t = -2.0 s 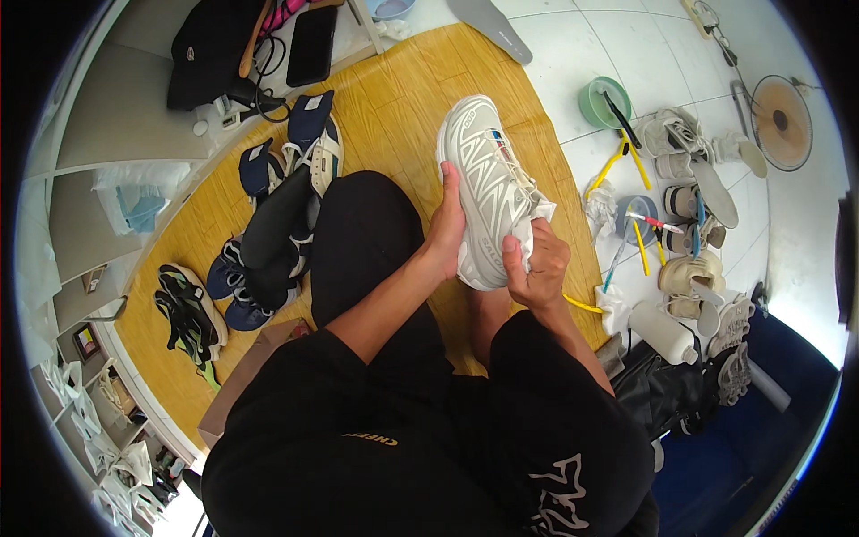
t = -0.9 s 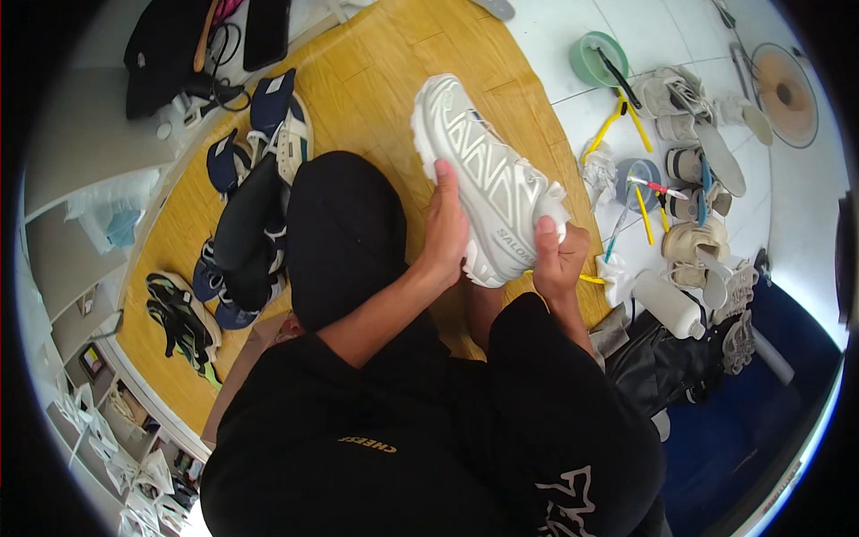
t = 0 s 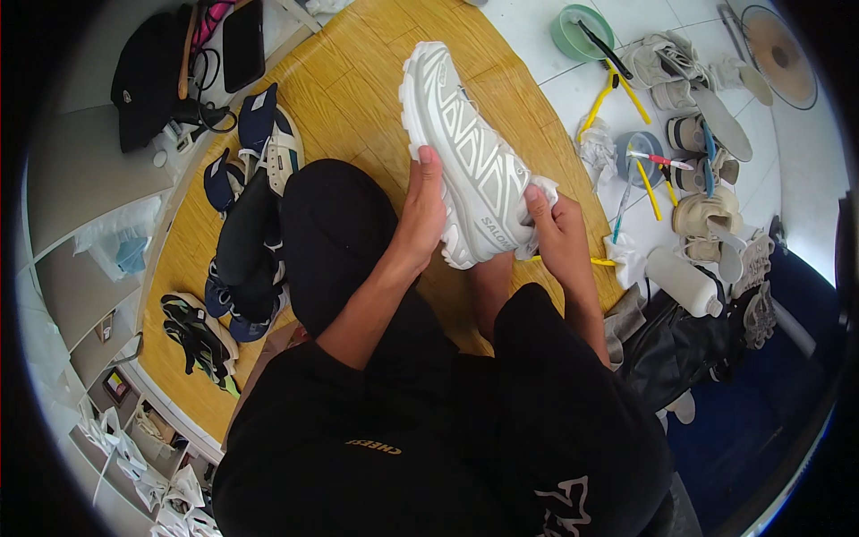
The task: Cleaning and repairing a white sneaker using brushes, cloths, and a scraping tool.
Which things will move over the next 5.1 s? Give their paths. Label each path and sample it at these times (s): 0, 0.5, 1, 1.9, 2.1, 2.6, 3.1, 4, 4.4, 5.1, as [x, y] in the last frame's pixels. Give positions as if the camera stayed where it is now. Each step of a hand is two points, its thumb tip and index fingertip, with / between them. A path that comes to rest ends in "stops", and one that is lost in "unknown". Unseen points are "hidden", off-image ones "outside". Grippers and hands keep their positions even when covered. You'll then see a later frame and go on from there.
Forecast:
white Salomon sneaker: [467, 158] [426, 152] [446, 161] [483, 197] [480, 200] [479, 205] [475, 218] [481, 219] [493, 208] [489, 195]
crumpled white wiping cloth: [541, 196] [572, 191] [525, 215] [481, 238] [488, 241] [672, 156] [701, 163] [702, 175] [473, 250] [604, 193]
left hand: [423, 144]/[454, 135] [362, 138]/[415, 127] [385, 133]/[458, 133] [464, 164]/[511, 176] [460, 159]/[510, 173] [444, 156]/[506, 175] [430, 190]/[509, 226] [442, 177]/[518, 222] [480, 188]/[511, 198] [442, 156]/[488, 169]
right hand: [530, 192]/[517, 211] [607, 175]/[575, 161] [547, 255]/[544, 210] [457, 272]/[471, 257] [472, 267]/[483, 261] [718, 185]/[690, 134] [739, 219]/[724, 158] [736, 234]/[732, 174] [487, 273]/[507, 261] [630, 172]/[604, 156]

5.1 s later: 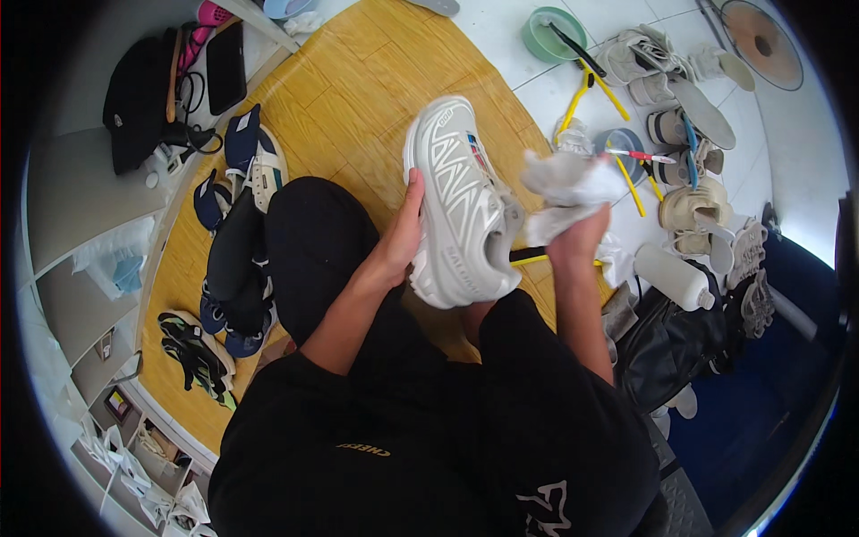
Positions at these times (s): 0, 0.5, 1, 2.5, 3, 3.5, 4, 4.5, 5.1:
white Salomon sneaker: [460, 204] [442, 180] [464, 159] [449, 188] [448, 199] [452, 201] stops
crumpled white wiping cloth: [569, 192] [544, 301] stops
black-handled brush: [577, 50] [577, 50] [577, 50] [556, 68] [491, 136] [491, 151] [489, 159] [491, 167] [490, 179]
left hand: [410, 169]/[459, 178] [402, 167]/[428, 162] [469, 226]/[421, 173] [425, 188]/[412, 172] [419, 186]/[414, 173] [420, 184]/[419, 174] [425, 189]/[422, 176] stops
right hand: [601, 168]/[574, 155] [562, 260]/[563, 258] [477, 231]/[479, 207] [559, 66]/[565, 90] [484, 141]/[500, 151] [484, 140]/[500, 152] [487, 134]/[506, 149] [489, 141]/[508, 155] [486, 149]/[503, 163]

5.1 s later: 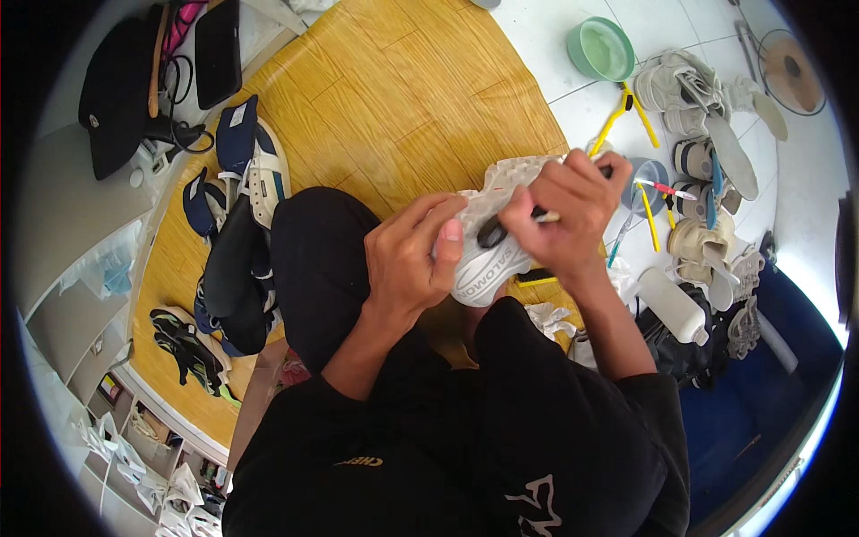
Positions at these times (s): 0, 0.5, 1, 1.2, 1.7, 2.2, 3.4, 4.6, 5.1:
white Salomon sneaker: [489, 242] [493, 241] [490, 236] [491, 224] [478, 217] [486, 210] [468, 211] [470, 201] [506, 155]
black-handled brush: [529, 215] [538, 201] [538, 186] [614, 121] [624, 63] stops
gray towel: [581, 349] [581, 349] [581, 349] [581, 349] [581, 349] [594, 352] [533, 177] [594, 174] [637, 325]
left hand: [460, 221]/[460, 204] [458, 224]/[459, 204] [453, 219]/[455, 200] [442, 207]/[444, 192] [403, 194]/[420, 184] [422, 188]/[435, 179] [479, 221]/[460, 181] [453, 202]/[437, 168] [405, 192]/[432, 166]
right hand: [530, 184]/[548, 204] [536, 178]/[556, 202] [551, 157]/[563, 182] [622, 107]/[623, 132] [635, 261]/[645, 250] [478, 236]/[493, 231] [517, 203]/[507, 189] [645, 186]/[633, 183] [475, 249]/[484, 234]

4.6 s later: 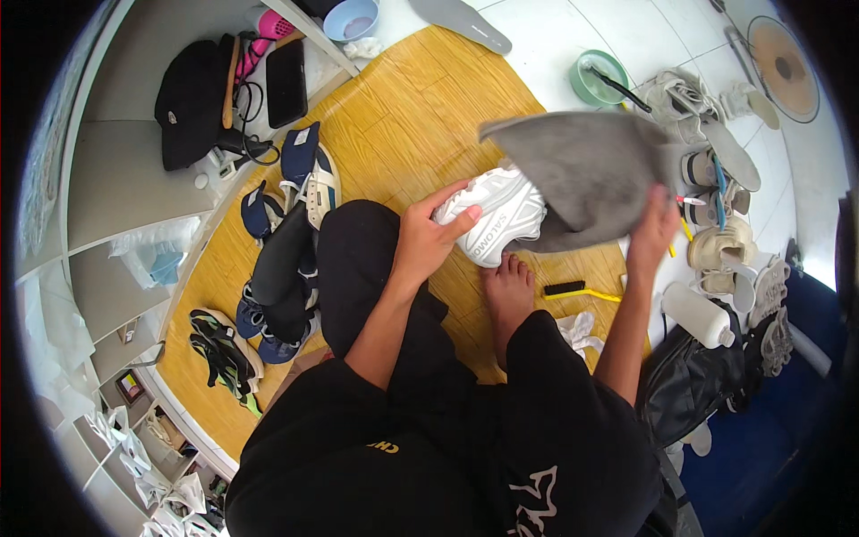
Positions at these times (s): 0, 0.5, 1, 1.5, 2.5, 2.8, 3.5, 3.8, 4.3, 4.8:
white Salomon sneaker: [494, 215] [519, 171] [542, 176] [539, 176] [524, 172] [519, 175] [526, 183] [526, 183] [534, 185] [547, 195]
gray towel: [591, 175] [655, 320] [631, 270] [574, 247] stops
left hand: [479, 214]/[465, 189] [437, 199]/[461, 185] [409, 208]/[475, 203] [412, 208]/[481, 203] [435, 210]/[492, 213] [443, 213]/[488, 211] [457, 227]/[494, 217] [454, 226]/[493, 217] [479, 245]/[492, 209] [492, 274]/[487, 215]
right hand: [647, 190]/[637, 191] [503, 266]/[510, 253] [609, 262]/[617, 239] [645, 396]/[625, 337] [651, 444]/[640, 434] [651, 446]/[647, 428] [652, 447]/[656, 408] stops

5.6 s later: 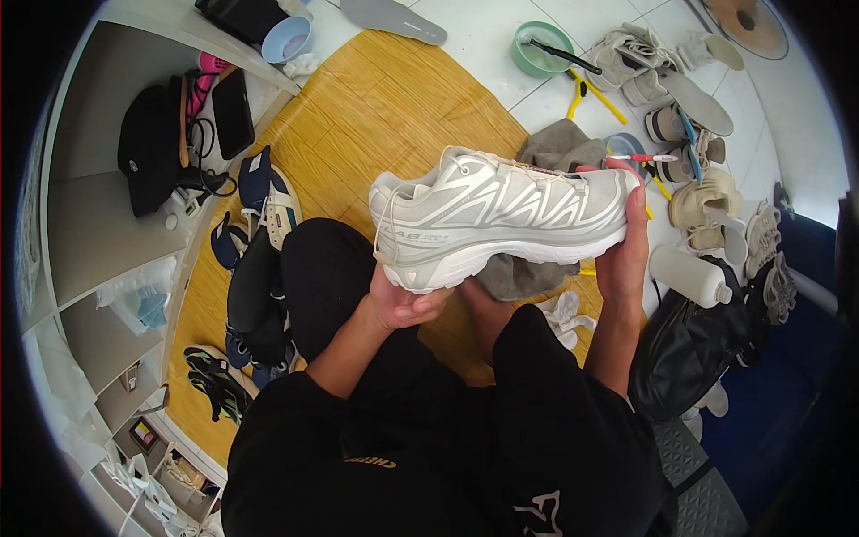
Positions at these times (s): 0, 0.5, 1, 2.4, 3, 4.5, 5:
white Salomon sneaker: [499, 215] [504, 216] [509, 227] [450, 208] [453, 206] [425, 203] [418, 222]
crumpled white wiping cloth: [565, 320] [565, 320] [565, 320] [542, 314] [576, 295] stops
yellow-handled brush: [648, 211] [648, 211] [648, 211] [648, 211] [648, 211] [631, 161] [644, 193]
left hand: [402, 226]/[465, 248] [404, 229]/[469, 256] [399, 237]/[461, 266] [410, 230]/[387, 195] [413, 223]/[394, 196] [388, 218]/[373, 187] [388, 234]/[364, 208]
right hand: [643, 187]/[607, 160] [646, 194]/[613, 167] [644, 211]/[620, 170] [536, 340]/[548, 319] [594, 294]/[589, 281] [633, 178]/[641, 172] [650, 208]/[649, 207]

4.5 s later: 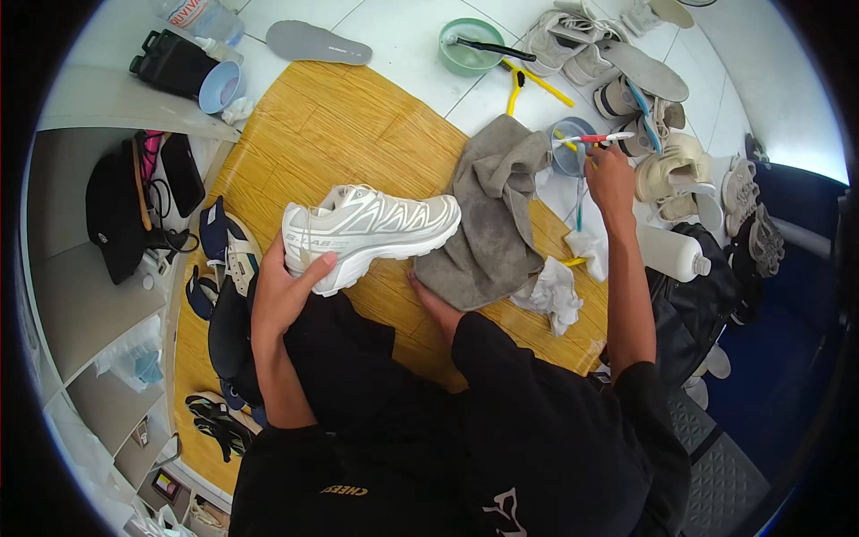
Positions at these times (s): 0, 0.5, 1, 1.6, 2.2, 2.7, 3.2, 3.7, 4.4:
white Salomon sneaker: [368, 232] [365, 251] [357, 275] [367, 279] [367, 280] [369, 278] [370, 282] [372, 284] [376, 276]
yellow-handled brush: [574, 148] [595, 178] [453, 221] [448, 235] [445, 217] [442, 224] [455, 225] [455, 228] [612, 179]
left hand: [332, 256]/[317, 225] [337, 270]/[313, 246] [342, 292]/[311, 278] [353, 296]/[321, 284] [357, 297]/[325, 286] [360, 299]/[324, 285] [362, 304]/[323, 286] [361, 308]/[321, 288] [357, 300]/[321, 277]
right hand: [586, 160]/[594, 153] [609, 188]/[609, 187] [441, 212]/[461, 221] [445, 220]/[461, 228] [441, 218]/[457, 217] [440, 222]/[455, 223] [448, 224]/[464, 226] [448, 231]/[463, 230] [611, 174]/[612, 177]

